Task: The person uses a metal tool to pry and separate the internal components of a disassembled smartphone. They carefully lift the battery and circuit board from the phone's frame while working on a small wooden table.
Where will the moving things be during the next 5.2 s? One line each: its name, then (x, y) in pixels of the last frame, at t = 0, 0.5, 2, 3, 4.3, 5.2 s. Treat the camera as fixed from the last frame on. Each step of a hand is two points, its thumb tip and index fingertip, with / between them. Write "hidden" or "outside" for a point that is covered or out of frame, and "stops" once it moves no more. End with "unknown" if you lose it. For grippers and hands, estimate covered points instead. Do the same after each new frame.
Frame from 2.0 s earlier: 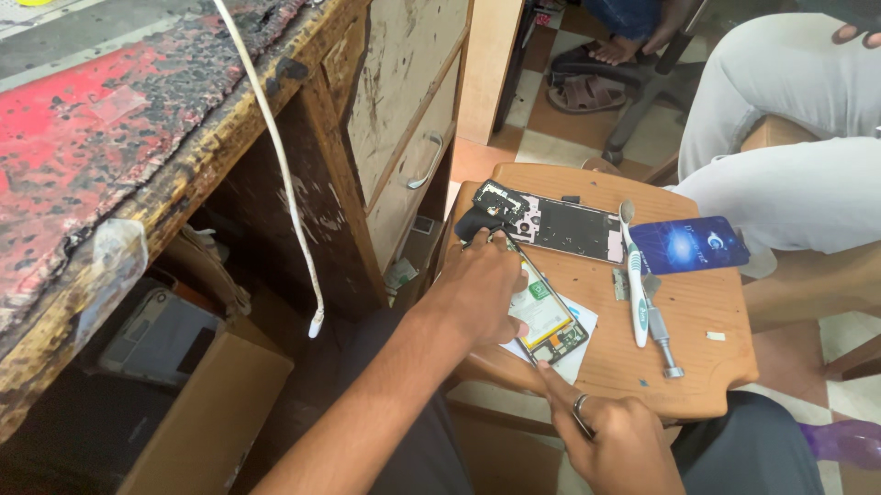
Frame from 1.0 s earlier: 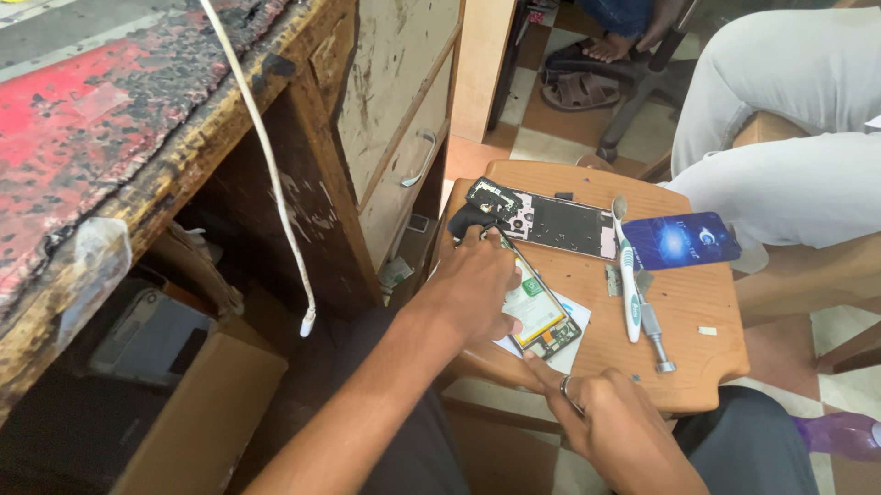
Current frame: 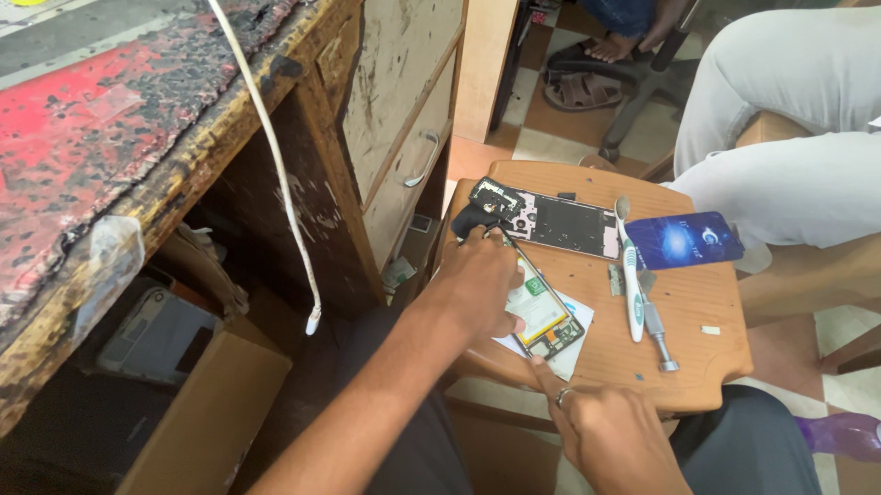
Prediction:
metal tweezers: (553, 392) (549, 392) (565, 418) (553, 390) (546, 386) (549, 416)
right hand: (558, 401)/(534, 356) (561, 405)/(532, 355) (549, 398)/(531, 378) (551, 402)/(549, 370) (547, 382)/(541, 404) (561, 394)/(548, 411)

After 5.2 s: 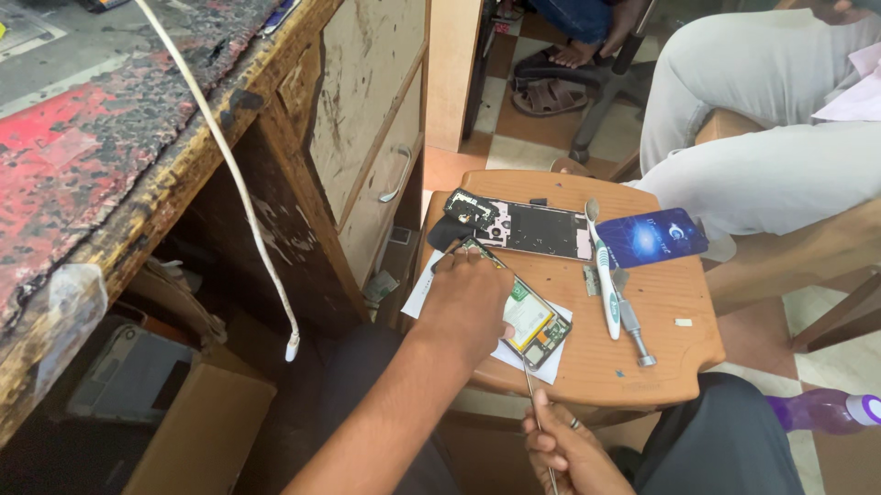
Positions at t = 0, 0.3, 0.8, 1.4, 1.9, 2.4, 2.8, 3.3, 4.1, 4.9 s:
opened smartphone with exposed battery: (508, 300) (507, 298) (505, 298) (509, 300) (508, 300) (508, 299) (510, 299) (509, 299) (509, 301) (519, 314)
metal tweezers: (537, 419) (543, 419) (542, 397) (547, 392) (547, 394) (539, 390) (535, 395) (536, 417) (541, 395) (584, 392)
white paper with blue print: (507, 349) (507, 349) (507, 349) (507, 349) (507, 349) (507, 349) (507, 349) (507, 349) (507, 349) (547, 348)
left hand: (503, 333)/(491, 295) (504, 333)/(492, 300) (501, 333)/(489, 300) (505, 334)/(492, 297) (502, 332)/(491, 297) (505, 332)/(495, 301) (507, 330)/(494, 302) (506, 330)/(492, 302) (511, 337)/(494, 303) (496, 351)/(497, 313)
right hand: (547, 396)/(536, 414) (537, 401)/(530, 421) (534, 395)/(523, 389) (546, 400)/(544, 370) (553, 413)/(540, 371) (538, 401)/(545, 389) (542, 396)/(534, 437) (541, 397)/(520, 408) (547, 400)/(540, 432) (570, 394)/(587, 383)

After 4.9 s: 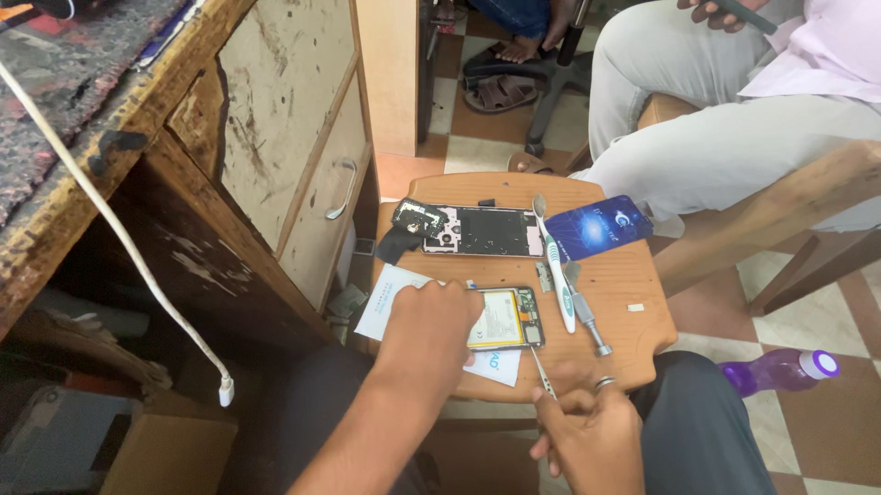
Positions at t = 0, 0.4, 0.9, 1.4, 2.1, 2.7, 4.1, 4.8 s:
metal tweezers: (549, 389) (548, 384) (549, 392) (566, 369) (571, 365) (551, 384) (554, 397) (550, 414)
white paper with blue print: (482, 363) (484, 364) (483, 365) (484, 361) (483, 362) (430, 335) stops
left hand: (459, 359)/(457, 320) (454, 366)/(437, 321) (423, 361)/(435, 331) (431, 342)/(444, 334) (419, 362)/(445, 301) (502, 371)/(517, 348) (483, 371)/(470, 376) (491, 400)/(486, 379)
right hand: (536, 393)/(553, 379) (545, 386)/(553, 391) (541, 398)/(541, 394) (558, 372)/(564, 369) (569, 369)/(564, 344) (545, 389)/(537, 367) (551, 405)/(546, 382) (543, 425)/(534, 400)

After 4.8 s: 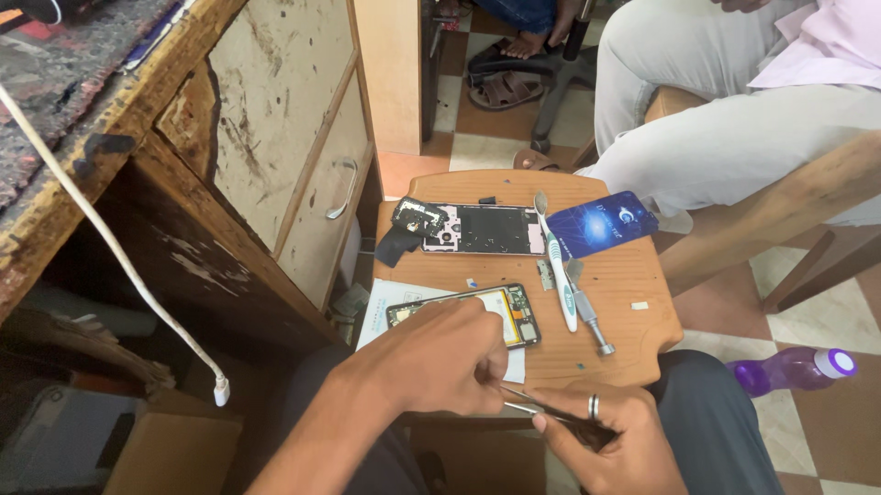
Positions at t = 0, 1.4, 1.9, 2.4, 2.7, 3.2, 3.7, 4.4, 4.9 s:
opened smartphone with exposed battery: (464, 316) (467, 323) (454, 328) stops
metal tweezers: (551, 412) (569, 350) (518, 383) (525, 428) (525, 429) (521, 426) (511, 419) (511, 423) (522, 427)
white paper with blue print: (427, 331) (476, 364) (442, 359) (451, 368) stops
left hand: (488, 398)/(484, 377) (434, 373)/(455, 298) (404, 346)/(470, 291) (447, 341)/(447, 290) (451, 357)/(451, 283) (451, 357)/(451, 284) (449, 358)/(456, 285) stops
right hand: (543, 424)/(535, 399) (569, 355)/(559, 344) (521, 395)/(512, 377) (519, 432)/(509, 392) (520, 432)/(504, 389) (520, 438)/(503, 394) (514, 434)/(489, 383) (512, 431)/(488, 383) (514, 424)/(495, 388)

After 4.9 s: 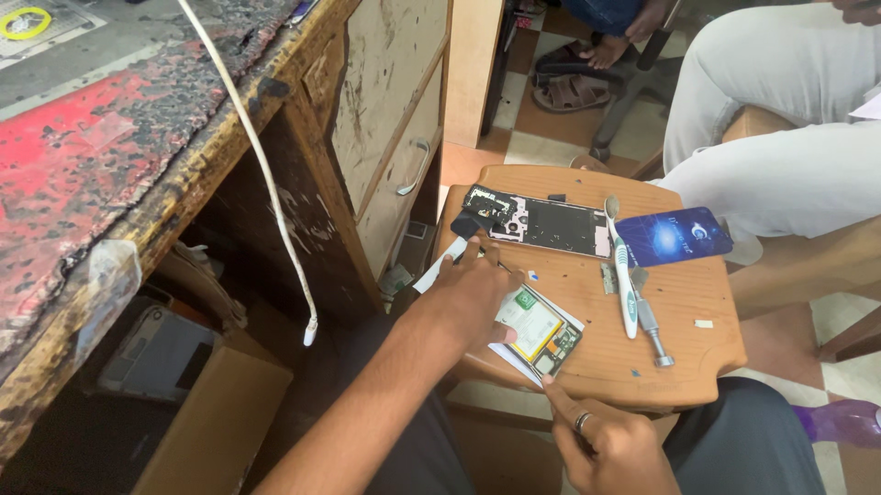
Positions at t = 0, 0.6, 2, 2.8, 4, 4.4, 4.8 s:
metal tweezers: (570, 422) (568, 422) (561, 409) (564, 408) (575, 400) (572, 400) (579, 391)
white paper with blue print: (505, 353) (505, 353) (505, 353) (515, 358) (519, 361) stops
left hand: (505, 345)/(523, 275) (505, 344)/(520, 275) (506, 346)/(519, 283) (515, 344)/(511, 278) (487, 360)/(496, 316) (464, 368)/(500, 310) (474, 368)/(500, 316)
right hand: (561, 419)/(548, 380) (559, 422)/(543, 376) (553, 412)/(566, 404) (562, 408)/(551, 379) (570, 403)/(579, 378) (574, 410)/(569, 375) (577, 399)/(583, 392)

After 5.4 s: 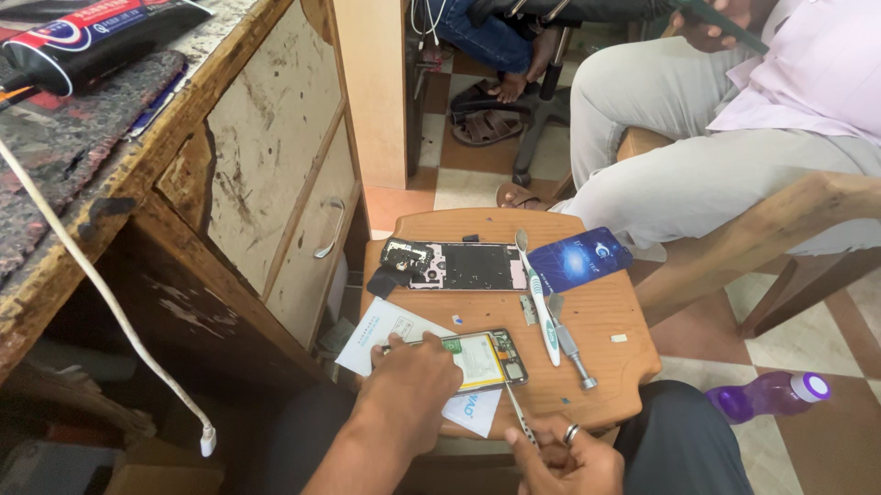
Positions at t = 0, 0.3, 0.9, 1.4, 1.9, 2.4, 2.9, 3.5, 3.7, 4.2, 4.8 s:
left hand: (414, 416)/(424, 376) (404, 399)/(421, 367) (407, 407)/(430, 368) (409, 412)/(430, 372) (413, 418)/(432, 370) (417, 419)/(430, 374) (413, 415)/(428, 365) (419, 419)/(429, 368) (419, 423)/(430, 374) (412, 411)/(420, 382) (424, 413)/(429, 391)
right hand: (514, 431)/(519, 421) (517, 430)/(511, 421) (530, 429)/(520, 434) (523, 428)/(517, 420) (527, 424)/(523, 412) (526, 432)/(517, 420) (528, 426)/(524, 406) (526, 423)/(527, 421) (527, 428)/(537, 404) (527, 429)/(529, 415) (532, 423)/(545, 391)

